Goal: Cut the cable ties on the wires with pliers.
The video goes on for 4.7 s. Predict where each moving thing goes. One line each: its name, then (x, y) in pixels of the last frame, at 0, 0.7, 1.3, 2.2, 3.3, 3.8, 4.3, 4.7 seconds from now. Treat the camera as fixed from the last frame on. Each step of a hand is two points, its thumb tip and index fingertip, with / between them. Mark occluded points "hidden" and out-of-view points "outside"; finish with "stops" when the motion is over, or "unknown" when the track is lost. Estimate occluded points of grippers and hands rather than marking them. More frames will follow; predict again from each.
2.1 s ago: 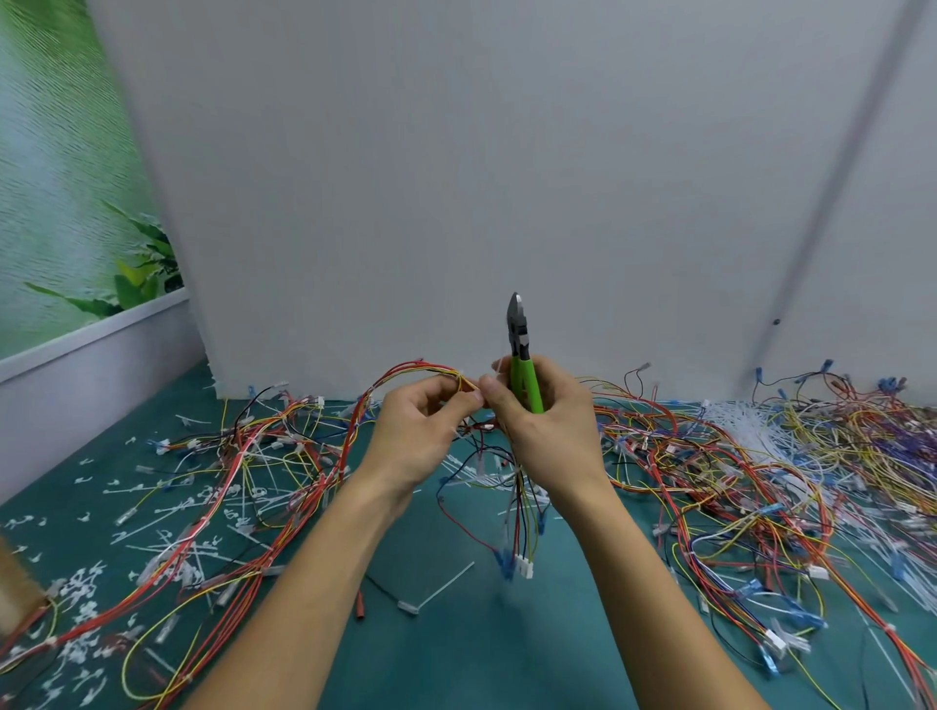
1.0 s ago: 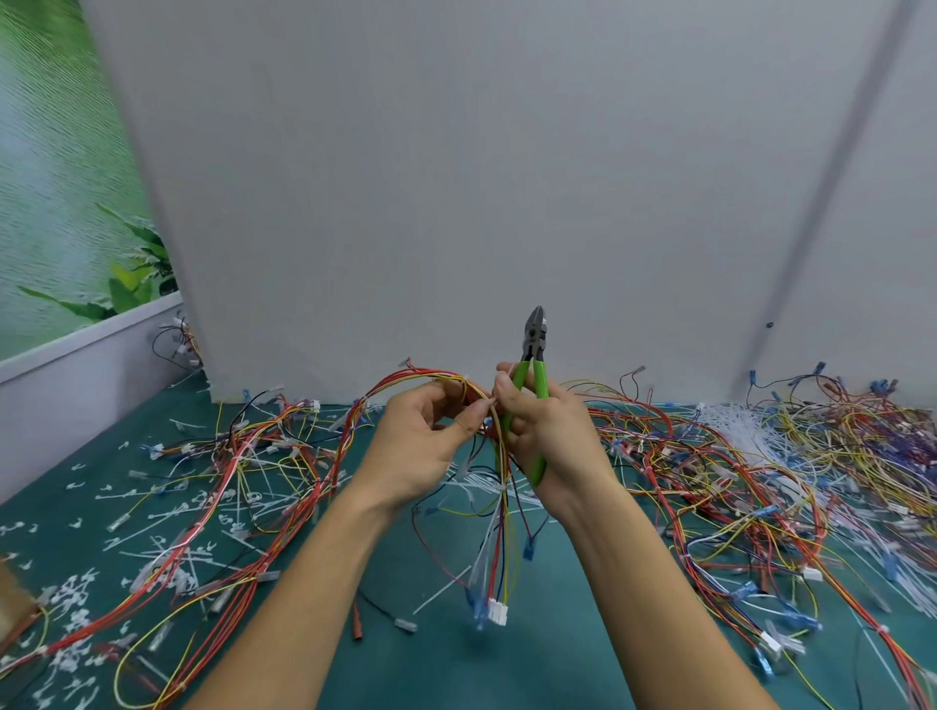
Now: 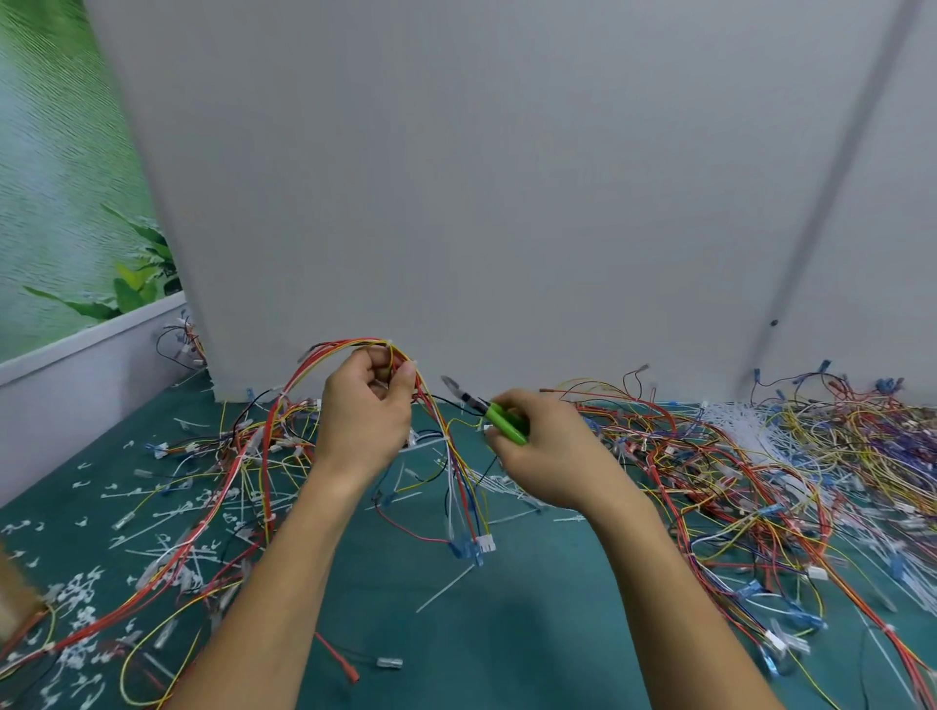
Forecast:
red and yellow wire harness: (344, 344) (365, 346) (375, 355) stops
left hand: (409, 361)/(411, 366) (431, 367)/(434, 366) (440, 379)/(450, 388) (444, 389)/(450, 399) (447, 389)/(451, 410) (447, 382)/(451, 400) (445, 382)/(447, 403) (444, 387)/(445, 409)
right hand: (491, 426)/(487, 413) (476, 420)/(471, 418) (477, 420)/(471, 423) (472, 425)/(476, 442) (472, 427)/(483, 453) (469, 425)/(482, 449) (469, 422)/(489, 459) (465, 428)/(482, 453)

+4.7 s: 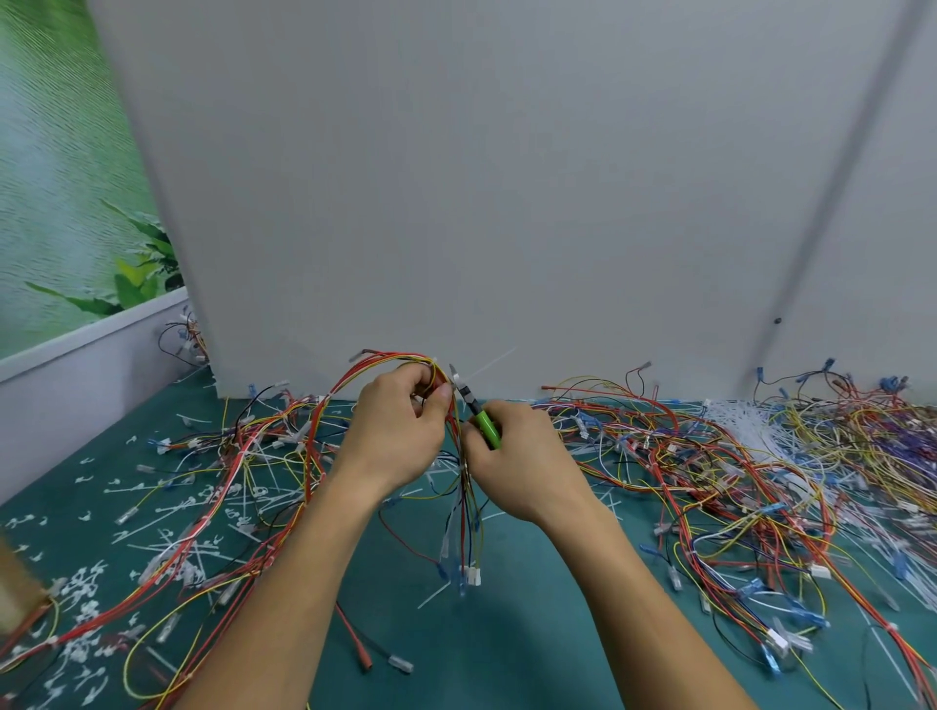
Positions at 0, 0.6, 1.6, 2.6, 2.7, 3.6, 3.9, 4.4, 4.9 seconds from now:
right hand: (467, 425)/(484, 450) (469, 425)/(484, 453) (470, 428)/(485, 455) (469, 428)/(486, 455) (471, 428)/(488, 455) (473, 427)/(487, 453) (478, 422)/(506, 453) (475, 427)/(494, 455) (475, 428)/(496, 456)

